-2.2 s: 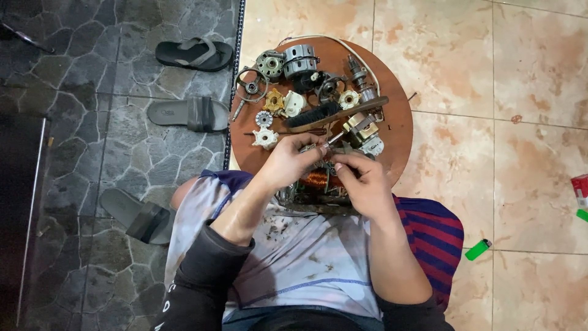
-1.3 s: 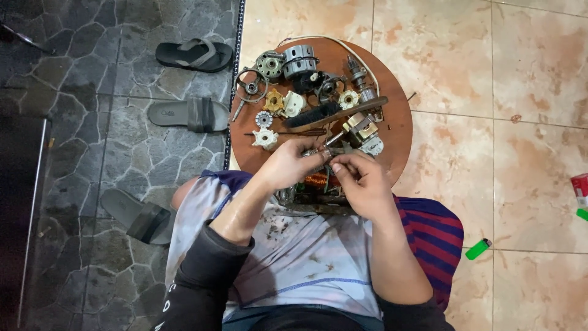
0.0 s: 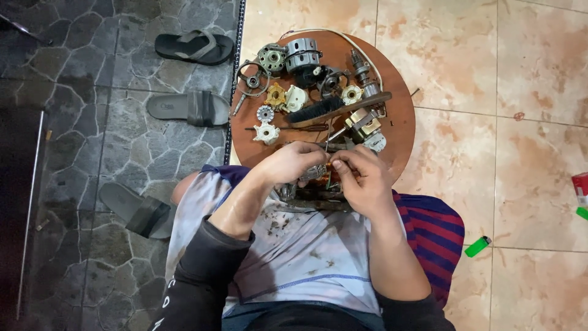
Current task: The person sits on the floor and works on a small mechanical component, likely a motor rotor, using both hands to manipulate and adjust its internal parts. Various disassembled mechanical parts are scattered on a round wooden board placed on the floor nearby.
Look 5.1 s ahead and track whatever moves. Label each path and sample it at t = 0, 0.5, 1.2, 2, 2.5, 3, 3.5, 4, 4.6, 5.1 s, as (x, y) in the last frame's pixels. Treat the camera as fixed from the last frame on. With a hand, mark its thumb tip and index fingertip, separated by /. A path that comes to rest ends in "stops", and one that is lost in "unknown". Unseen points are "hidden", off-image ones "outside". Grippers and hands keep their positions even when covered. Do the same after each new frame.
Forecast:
small motor rotor with copper commutator: (315, 170) (316, 173) (319, 165) (322, 151) (318, 150) (321, 169) (321, 171) (322, 167) (321, 164) (321, 177)
left hand: (324, 157)/(326, 164) (321, 162)/(328, 164) (327, 172)/(334, 165) (321, 143)/(328, 132) (321, 140)/(326, 130) (327, 185)/(336, 166) (333, 187)/(337, 168) (334, 180)/(335, 167) (333, 172)/(332, 155) (336, 188)/(338, 161)
right hand: (338, 158)/(331, 161) (337, 159)/(333, 162) (339, 150)/(334, 151) (344, 151)/(342, 148) (334, 156)/(329, 149) (350, 165)/(338, 146) (346, 158)/(342, 163) (347, 153)/(344, 160) (346, 153)/(342, 158) (349, 158)/(345, 162)

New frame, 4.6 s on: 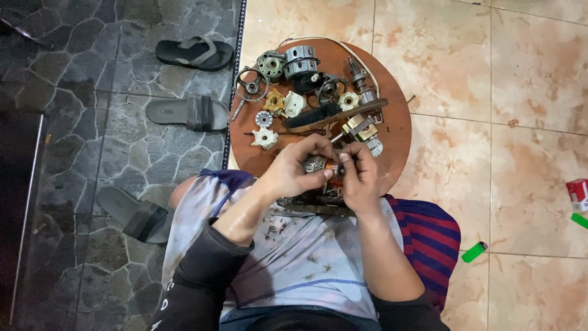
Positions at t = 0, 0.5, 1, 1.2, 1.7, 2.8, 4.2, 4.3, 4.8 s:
small motor rotor with copper commutator: (319, 165) (320, 178) (319, 181) (320, 182) (320, 182) (312, 155) (323, 156) (320, 155) (317, 156)
left hand: (331, 174)/(330, 157) (334, 189)/(336, 162) (337, 187)/(336, 168) (335, 186)/(335, 170) (334, 187)/(337, 172) (323, 159)/(323, 142) (331, 173)/(332, 149) (327, 169)/(329, 149) (326, 161)/(329, 160)
right hand: (344, 155)/(340, 160) (347, 159)/(343, 163) (350, 160)/(344, 165) (353, 160)/(346, 165) (347, 157)/(343, 164) (336, 168)/(333, 164) (345, 162)/(339, 144) (344, 162)/(338, 147) (340, 161)/(333, 152)

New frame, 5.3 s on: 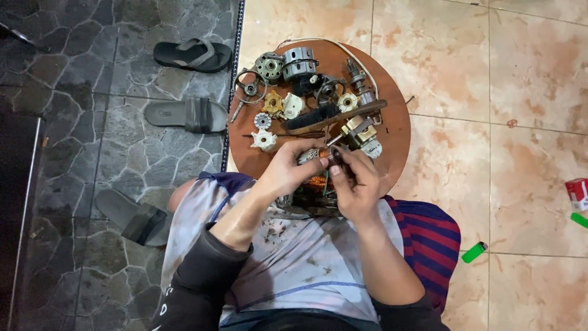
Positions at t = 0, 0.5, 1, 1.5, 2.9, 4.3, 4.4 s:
small motor rotor with copper commutator: (315, 157) (324, 175) (324, 176) (323, 171) (316, 163) stops
left hand: (327, 160)/(328, 155) (330, 186)/(330, 183) (330, 181)/(330, 186) (332, 177)/(334, 174) (329, 175)/(330, 154) stops
right hand: (337, 163)/(332, 158) (348, 159)/(340, 164) (352, 157)/(344, 168) (350, 156)/(344, 163) (334, 176)/(339, 161) (330, 176)/(329, 161) (331, 178)/(335, 159)

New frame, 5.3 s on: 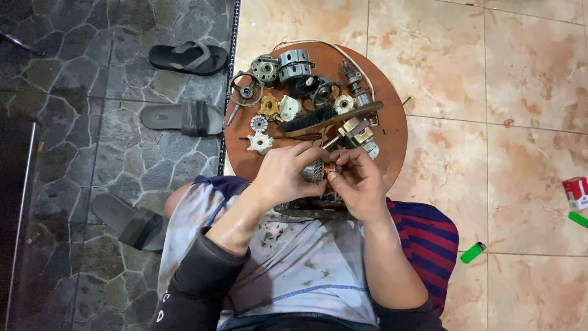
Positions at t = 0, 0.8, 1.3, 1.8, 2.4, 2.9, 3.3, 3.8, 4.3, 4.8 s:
right hand: (330, 175)/(339, 167) (328, 178)/(330, 160) (328, 177)/(332, 159) (339, 172)/(332, 159) (341, 170)/(336, 164) (341, 166)/(334, 166) (341, 160)/(333, 166) (341, 158)/(334, 162) (342, 159)/(333, 156) (335, 168)/(335, 152)

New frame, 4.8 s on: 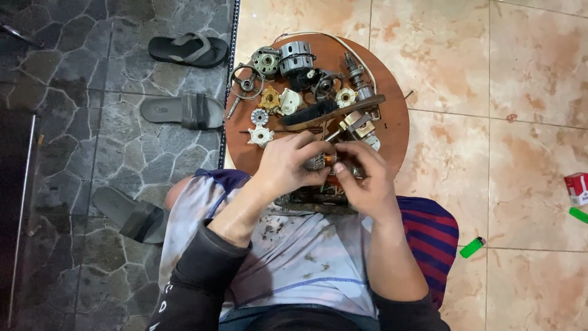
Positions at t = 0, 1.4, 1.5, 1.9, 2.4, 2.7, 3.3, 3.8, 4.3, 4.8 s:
small motor rotor with copper commutator: (318, 162) (320, 163) (320, 166) (320, 167) (318, 166) (316, 160) (312, 153) (312, 151) (313, 159) (316, 166)
left hand: (327, 168)/(331, 149) (327, 174)/(330, 148) (329, 174)/(332, 151) (331, 171)/(333, 154) (329, 174)/(332, 155) (331, 168)/(332, 151) (324, 164)/(325, 144) (326, 159)/(323, 140) (322, 171)/(318, 150) (326, 179)/(318, 157)
right hand: (337, 164)/(338, 148) (332, 172)/(338, 152) (331, 174)/(339, 153) (333, 174)/(335, 152) (342, 165)/(334, 151) (340, 156)/(332, 151) (334, 159)/(335, 161) (334, 162)/(327, 163) stops

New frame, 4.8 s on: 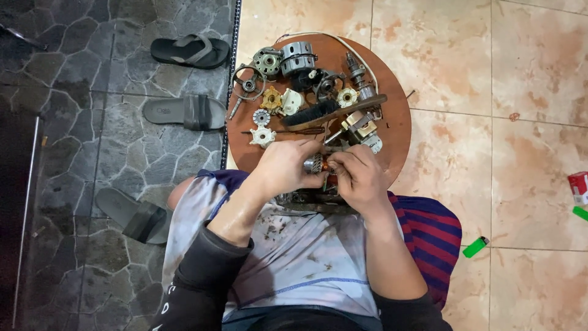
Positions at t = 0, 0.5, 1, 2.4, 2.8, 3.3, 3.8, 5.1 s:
small motor rotor with copper commutator: (315, 165) (320, 171) (322, 173) (313, 148) (312, 149) (308, 150) (308, 149) (314, 168)
left hand: (325, 178)/(318, 155) (328, 178)/(322, 161) (333, 180)/(334, 163) (317, 142)/(319, 145) (317, 141)/(317, 146) (319, 155)/(317, 150) (318, 158)/(318, 148) (318, 182)/(310, 161)

